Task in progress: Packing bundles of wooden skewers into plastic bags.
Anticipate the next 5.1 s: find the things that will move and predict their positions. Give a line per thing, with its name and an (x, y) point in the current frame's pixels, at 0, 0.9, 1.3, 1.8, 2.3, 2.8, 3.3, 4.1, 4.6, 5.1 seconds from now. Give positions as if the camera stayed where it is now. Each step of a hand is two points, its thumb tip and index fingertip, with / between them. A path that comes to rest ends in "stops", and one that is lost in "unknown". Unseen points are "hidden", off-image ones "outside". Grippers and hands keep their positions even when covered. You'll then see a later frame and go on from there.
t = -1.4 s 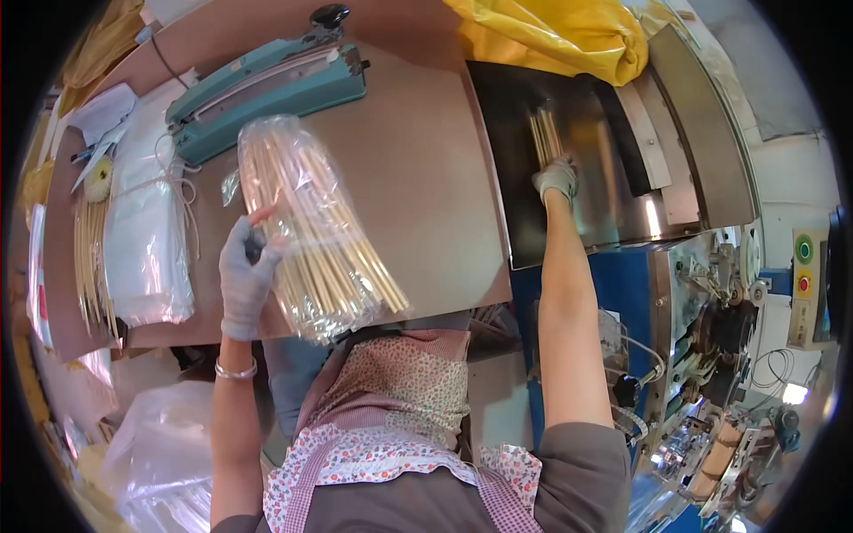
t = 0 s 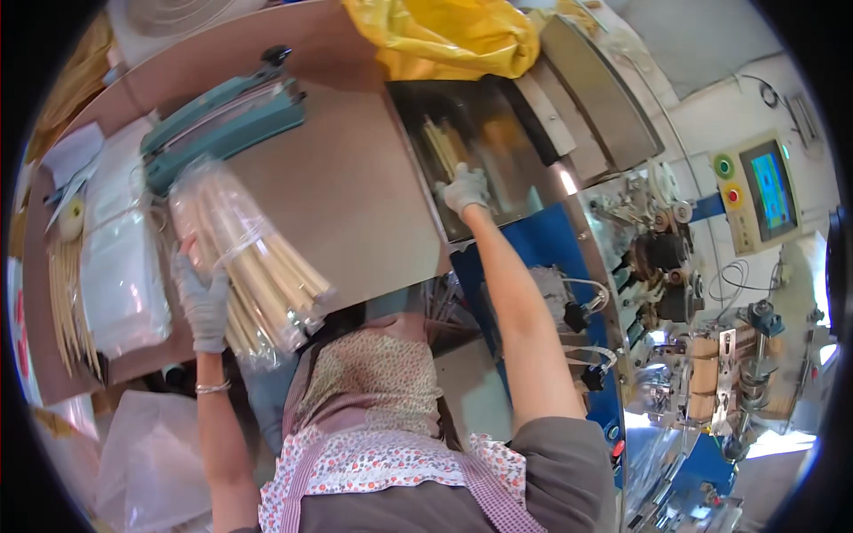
clear plastic bag of wooden skewers: (243, 260) (272, 244) (276, 242) (276, 243) (280, 244) (287, 236) (248, 262) (265, 383) (146, 206) (209, 224)
small bunch of wooden skewers: (446, 153) (466, 157) (480, 152) (478, 153) (450, 154) (327, 254) hidden hidden hidden hidden
left hand: (223, 262)/(196, 234) (241, 241)/(229, 214) (246, 240)/(234, 212) (245, 242)/(230, 217) (245, 241)/(228, 218) (269, 207)/(274, 205) (217, 283)/(209, 275) (244, 424)/(235, 423) unknown
right hand: (439, 180)/(464, 165) (465, 183)/(502, 170) (470, 175)/(516, 168) (470, 181)/(514, 159) (453, 184)/(467, 172) (378, 280)/(368, 234) (293, 236)/(290, 200) (373, 373)/(356, 356) outside (276, 88)/(284, 92)

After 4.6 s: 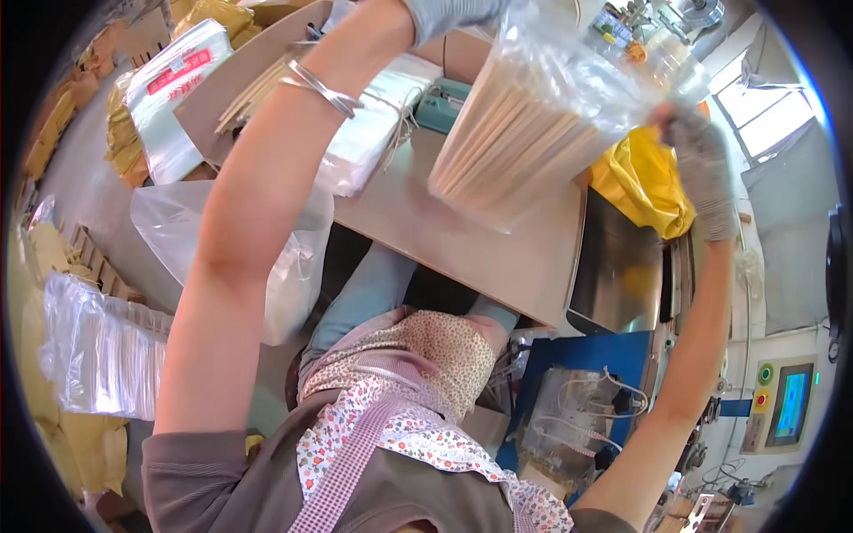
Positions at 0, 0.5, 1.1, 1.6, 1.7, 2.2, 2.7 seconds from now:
clear plastic bag of wooden skewers: (533, 123) (521, 161) (490, 199) (482, 186) (479, 181) (469, 201) (432, 111)
teal heat sealer with lever arm: (446, 107) (446, 107) (495, 107) (486, 110) (480, 108) (471, 106) hidden
left hand: (519, 11)/(506, 12) (504, 134)/(489, 76) (496, 181)/(499, 178) (480, 156)/(483, 163) (477, 155)/(478, 164) (463, 173)/(471, 181) (247, 217)/(214, 182)
right hand: (659, 126)/(647, 124) (604, 145)/(606, 149) (566, 98)/(559, 103) (562, 124)/(549, 127) (560, 124)/(545, 126) (513, 183)/(501, 186) (514, 121)/(509, 74)

